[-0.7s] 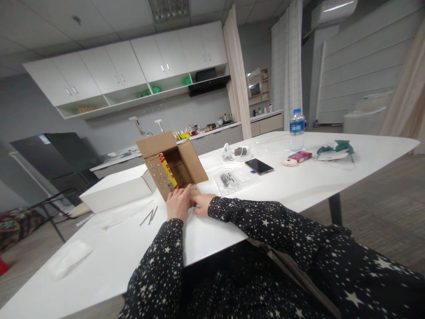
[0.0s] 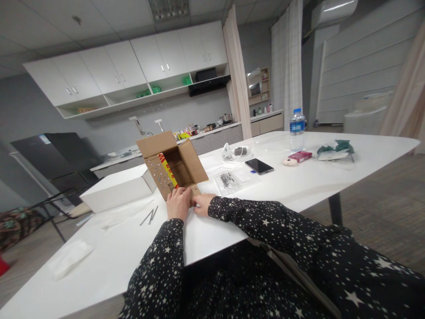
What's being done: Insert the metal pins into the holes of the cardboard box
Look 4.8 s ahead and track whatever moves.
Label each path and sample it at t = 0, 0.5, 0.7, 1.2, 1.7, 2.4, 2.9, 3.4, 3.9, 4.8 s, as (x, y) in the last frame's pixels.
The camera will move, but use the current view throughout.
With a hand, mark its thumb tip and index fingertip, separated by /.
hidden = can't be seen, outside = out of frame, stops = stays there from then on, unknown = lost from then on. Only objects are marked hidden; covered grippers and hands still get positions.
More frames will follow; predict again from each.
left hand: (188, 194)/(190, 190) (189, 192)/(188, 191) (188, 193)/(188, 192) (189, 193)/(188, 192) (190, 194)/(190, 193) (189, 194)/(189, 193) (187, 195)/(187, 194) (186, 195)/(186, 194) (184, 195)/(184, 195) (180, 194)/(179, 196)

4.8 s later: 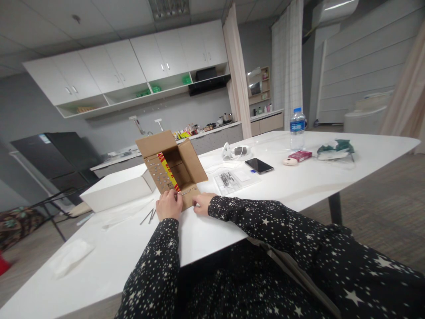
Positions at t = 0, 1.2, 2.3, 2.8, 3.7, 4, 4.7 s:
thin metal pin: hidden hidden (175, 195) (175, 195) (183, 193) (188, 198) (195, 204)
left hand: (179, 194)/(178, 195) (178, 200)/(178, 196) (178, 199)/(177, 197) (178, 199)/(177, 199) (183, 196)/(183, 196) (186, 198)/(186, 197) (190, 206)/(193, 205)

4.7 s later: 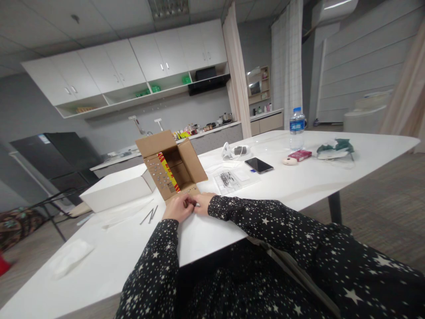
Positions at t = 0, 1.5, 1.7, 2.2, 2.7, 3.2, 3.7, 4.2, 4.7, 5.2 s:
thin metal pin: hidden hidden hidden hidden (177, 195) (177, 195) (177, 195) (175, 192) (184, 193) (192, 201)
left hand: (190, 205)/(192, 205) (181, 199)/(180, 196) (179, 199)/(179, 196) (178, 199)/(178, 196) (177, 199)/(179, 196) (179, 198)/(179, 197) (180, 199)/(178, 198) (175, 193)/(175, 194) (183, 195)/(183, 194) (188, 200)/(189, 200)

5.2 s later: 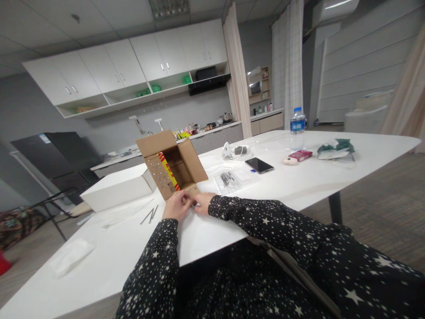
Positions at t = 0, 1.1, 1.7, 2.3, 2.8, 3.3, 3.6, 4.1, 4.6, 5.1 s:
left hand: (188, 200)/(189, 199) (190, 204)/(193, 204) (182, 199)/(183, 195) (180, 198)/(180, 195) (178, 198)/(178, 196) (178, 198)/(179, 196) (178, 198)/(179, 196) (179, 197)/(180, 194) (181, 198)/(180, 197) (178, 194)/(177, 194)

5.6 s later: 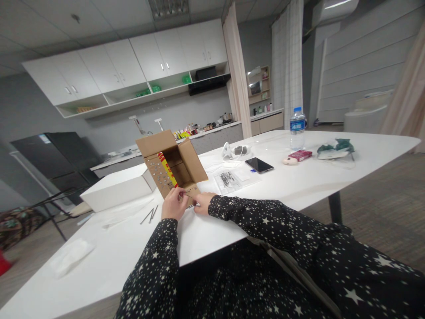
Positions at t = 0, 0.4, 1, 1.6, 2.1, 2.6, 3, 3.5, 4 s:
thin metal pin: (187, 195) (193, 201) (194, 203) hidden hidden hidden hidden hidden hidden
left hand: (185, 195)/(185, 194) (188, 199)/(189, 198) (189, 202)/(192, 202) (190, 203)/(193, 204) (189, 200)/(191, 200) (183, 198)/(183, 194) stops

